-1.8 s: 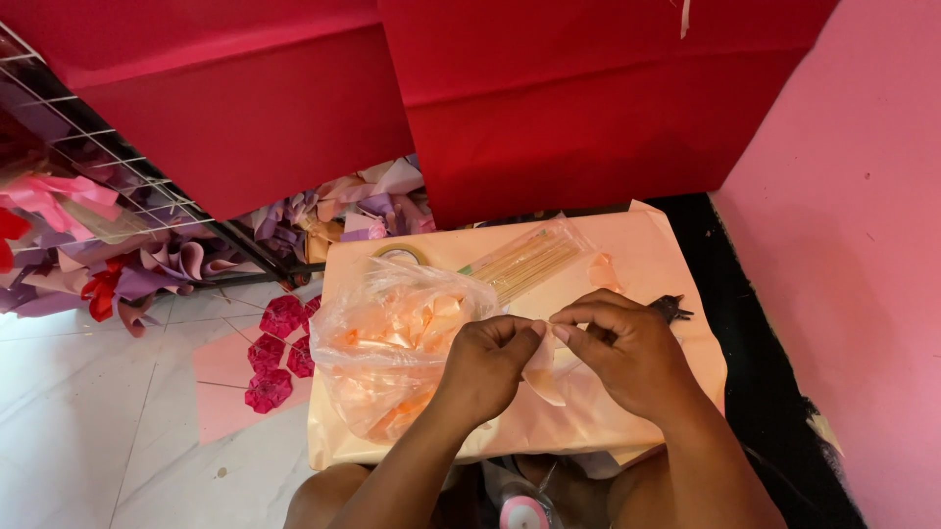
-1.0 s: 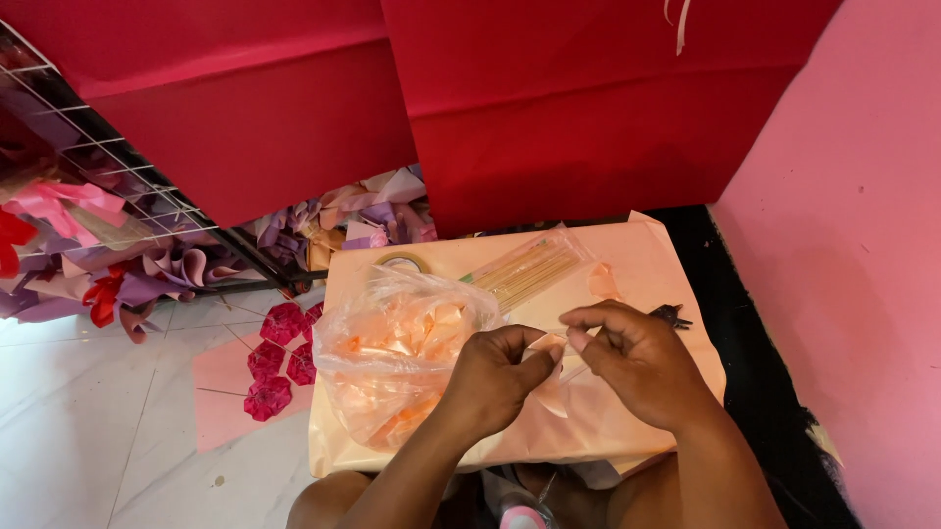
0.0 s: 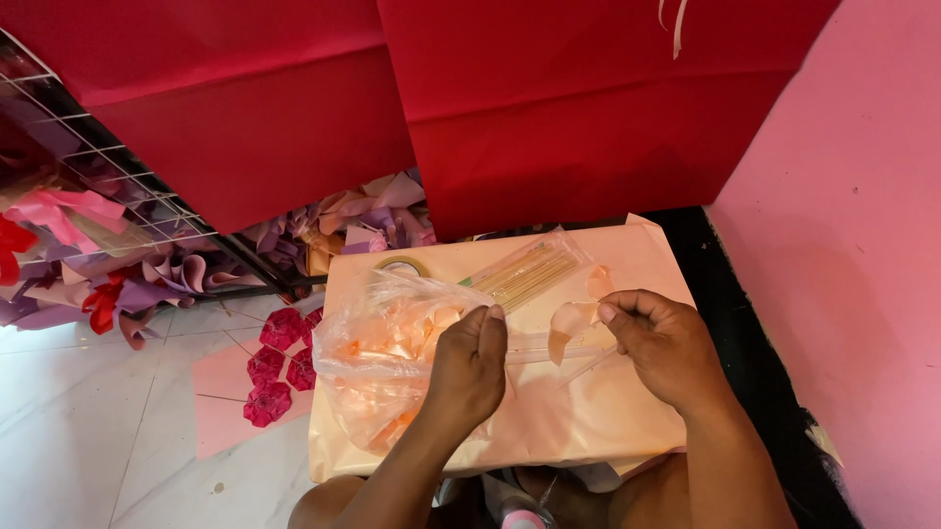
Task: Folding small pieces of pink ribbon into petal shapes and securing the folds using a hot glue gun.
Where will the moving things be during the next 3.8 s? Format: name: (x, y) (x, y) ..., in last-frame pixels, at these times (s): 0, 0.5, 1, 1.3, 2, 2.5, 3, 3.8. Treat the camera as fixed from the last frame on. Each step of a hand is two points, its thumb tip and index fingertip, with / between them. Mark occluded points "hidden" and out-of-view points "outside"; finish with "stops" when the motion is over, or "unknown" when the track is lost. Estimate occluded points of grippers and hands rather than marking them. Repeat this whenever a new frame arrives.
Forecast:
peach-pink ribbon piece: (570, 323) (548, 317) (528, 299) (521, 285) (503, 251) (506, 270) (506, 272) (581, 333)
left hand: (494, 315)/(504, 352) (540, 344)/(540, 360) (524, 326)/(531, 340) (523, 307)/(525, 322) (503, 266)/(510, 274) (509, 285)/(519, 299) (513, 293)/(525, 321) (576, 361)/(575, 369)
right hand: (606, 312)/(598, 311) (617, 297)/(595, 296) (575, 315)/(585, 274) (553, 326)/(585, 264) (526, 311)/(559, 247) (532, 349)/(571, 269) (637, 371)/(702, 341) (606, 313)/(599, 320)

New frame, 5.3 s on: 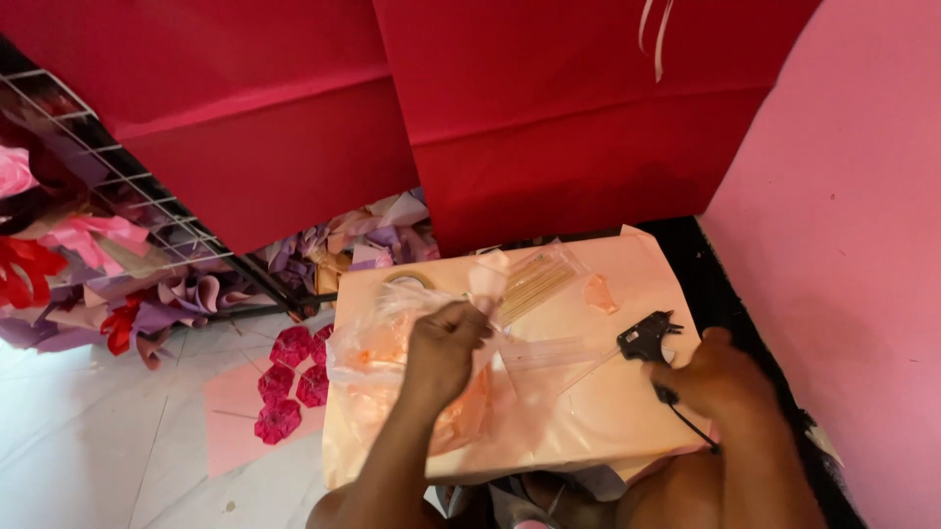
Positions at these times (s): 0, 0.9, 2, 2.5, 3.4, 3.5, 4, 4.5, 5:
black hot glue gun: (647, 342) (583, 315) (662, 312) (627, 317) stops
peach-pink ribbon piece: (488, 279) (508, 276) (518, 279) (532, 287) (563, 315) (567, 311) (574, 322) (575, 316) (585, 308)
left hand: (487, 301)/(491, 333) (503, 294)/(518, 308) (511, 299)/(529, 312) (526, 309)/(539, 332) (568, 342)/(575, 343) (566, 344)/(570, 344) (571, 347)/(567, 367) (571, 342)/(572, 363) (560, 336)/(581, 360)
right hand: (644, 368)/(708, 356) (581, 342)/(568, 303) (674, 335)/(692, 289) (557, 351)/(562, 311) (570, 336)/(588, 339) (572, 339)/(587, 339) (581, 334)/(589, 361) (600, 328)/(587, 340) (591, 329)/(590, 341)

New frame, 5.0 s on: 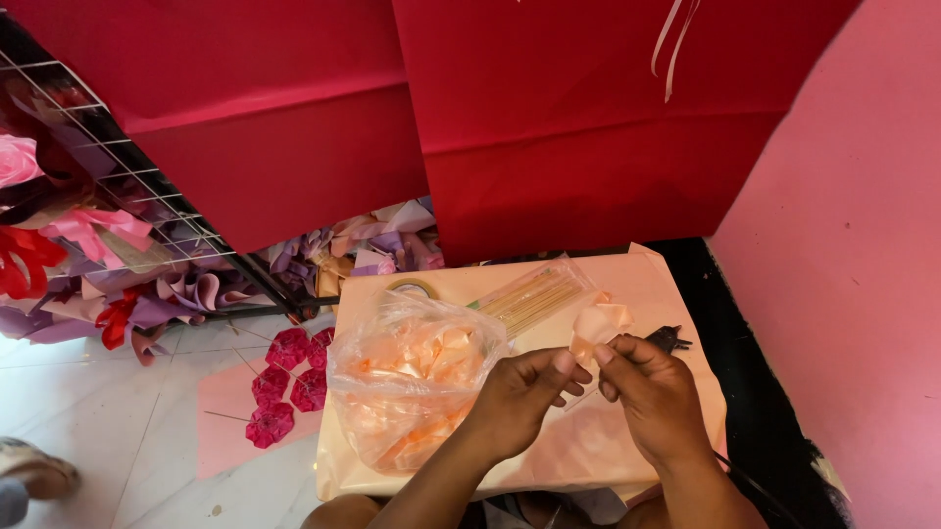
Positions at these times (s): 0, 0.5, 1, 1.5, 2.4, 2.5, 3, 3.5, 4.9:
peach-pink ribbon piece: (594, 328) (609, 312) (610, 314) (599, 316) stops
left hand: (570, 356)/(589, 382) (466, 301)/(487, 358) (417, 289)/(436, 315) (453, 299)/(460, 331) (451, 349)/(427, 343) (458, 368)/(438, 353) (468, 349)/(464, 350) (429, 324)/(435, 312) (496, 347)/(515, 308)
right hand: (599, 350)/(597, 362) (619, 329)/(620, 322) (631, 292)/(616, 297) (613, 299)/(602, 298) (684, 275)/(673, 301) (679, 292)/(667, 300) (649, 320)/(649, 299) (605, 334)/(603, 332) (559, 347)/(540, 353)

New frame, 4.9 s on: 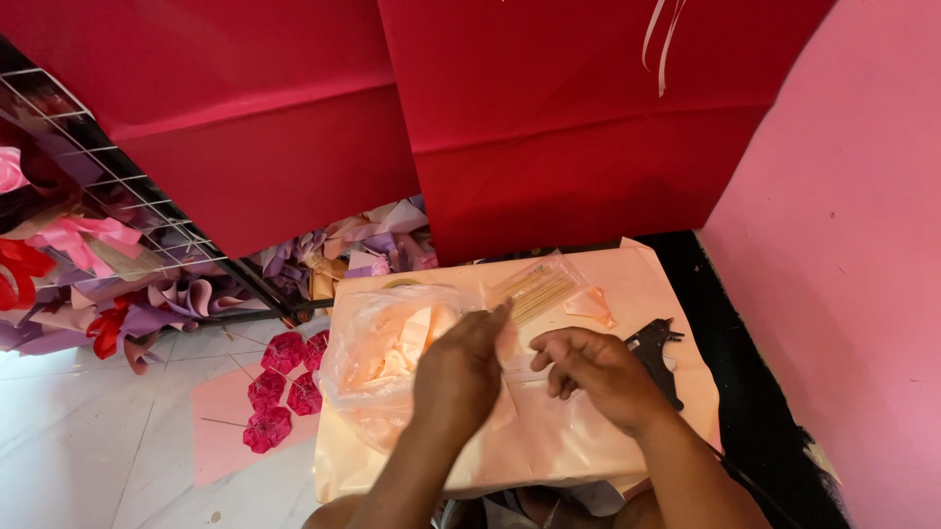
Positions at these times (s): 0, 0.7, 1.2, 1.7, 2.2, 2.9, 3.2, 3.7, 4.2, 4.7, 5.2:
black hot glue gun: (651, 350) (651, 350) (651, 350) (652, 349) (638, 329) (609, 337) (603, 349) (627, 331) (660, 358) (668, 344) (668, 344)
peach-pink ribbon piece: (507, 338) (564, 334) (549, 372) (519, 344) (515, 335) (528, 330) (515, 321) (514, 320) (543, 345) (578, 387) (564, 402)
left hand: (490, 344)/(508, 305) (469, 315)/(481, 320) (539, 386)/(540, 392) (512, 328)/(528, 345) (510, 320)/(510, 357) (523, 331)/(540, 338) (505, 314)/(513, 351) (502, 312)/(511, 347) (532, 338)/(556, 350) (573, 381)/(558, 407) (563, 361)/(548, 402)
right hand: (552, 342)/(534, 349) (590, 331)/(585, 319) (564, 365)/(560, 355) (648, 385)/(699, 350) (646, 362)/(616, 338) (611, 362)/(589, 340) (612, 378)/(585, 372) (626, 355)/(625, 358) (645, 386)/(700, 329) (605, 357)/(601, 361) (579, 384)/(571, 376)

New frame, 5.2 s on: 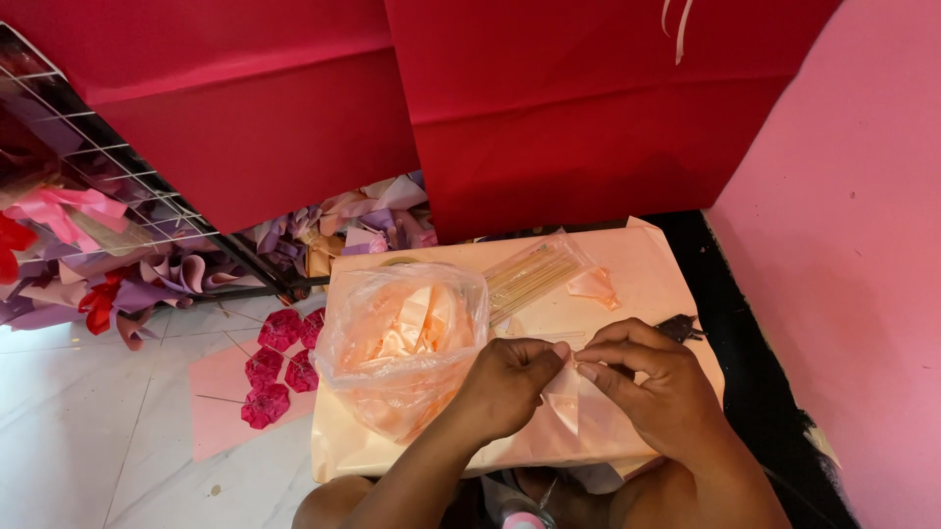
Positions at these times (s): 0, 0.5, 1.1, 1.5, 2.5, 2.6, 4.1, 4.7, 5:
peach-pink ribbon piece: (566, 386) (575, 384) (571, 380) (589, 360) (567, 324) (567, 324) (615, 328) (614, 320) (607, 327)
left hand: (566, 345)/(550, 387) (586, 367)/(587, 381) (590, 371)/(589, 377) (588, 371)/(548, 394) (558, 327)/(568, 357) (560, 329)/(574, 351) (554, 334)/(566, 325) (589, 372)/(570, 338) (580, 355)/(577, 358)
right hand: (582, 369)/(574, 360) (613, 368)/(590, 349) (589, 364)/(581, 371) (606, 345)/(603, 354) (581, 359)/(577, 347) (585, 353)/(582, 346) (598, 342)/(589, 320) (602, 341)/(603, 354) (594, 349)/(587, 361)

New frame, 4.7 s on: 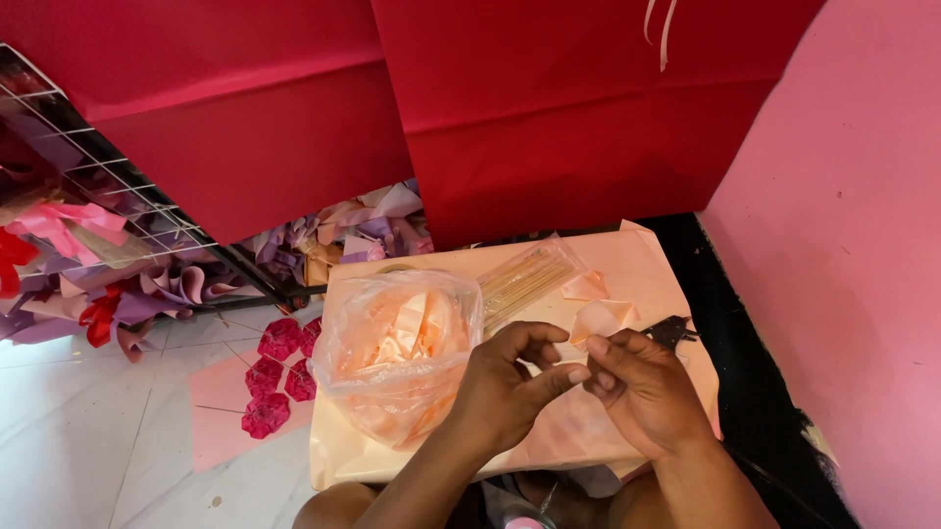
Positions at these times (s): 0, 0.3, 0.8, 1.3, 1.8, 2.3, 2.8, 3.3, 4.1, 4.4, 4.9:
peach-pink ribbon piece: (600, 322) (591, 328) (547, 304) (566, 310) (577, 326) (577, 326) (577, 326) (578, 376) (567, 309) stops
peach-pink ribbon piece: hidden hidden hidden hidden hidden hidden hidden hidden (485, 297) (545, 336) (534, 341)
left hand: (582, 374)/(564, 341) (574, 358)/(570, 360) (541, 330)/(534, 337) (554, 338)/(545, 344) (511, 322)/(515, 307) (380, 284)/(392, 309) (433, 326)/(397, 310) (418, 318)/(407, 323) (481, 308)/(500, 308) (531, 346)/(540, 331) (535, 343)/(535, 349)
right hand: (596, 343)/(597, 356) (588, 352)/(581, 363) (654, 318)/(633, 319) (617, 373)/(575, 329) (610, 317)/(603, 300) (667, 294)/(645, 331) (645, 260)/(624, 294) (592, 381)/(593, 366) (639, 280)/(623, 315) (558, 349)/(548, 320) (593, 327)/(569, 307)

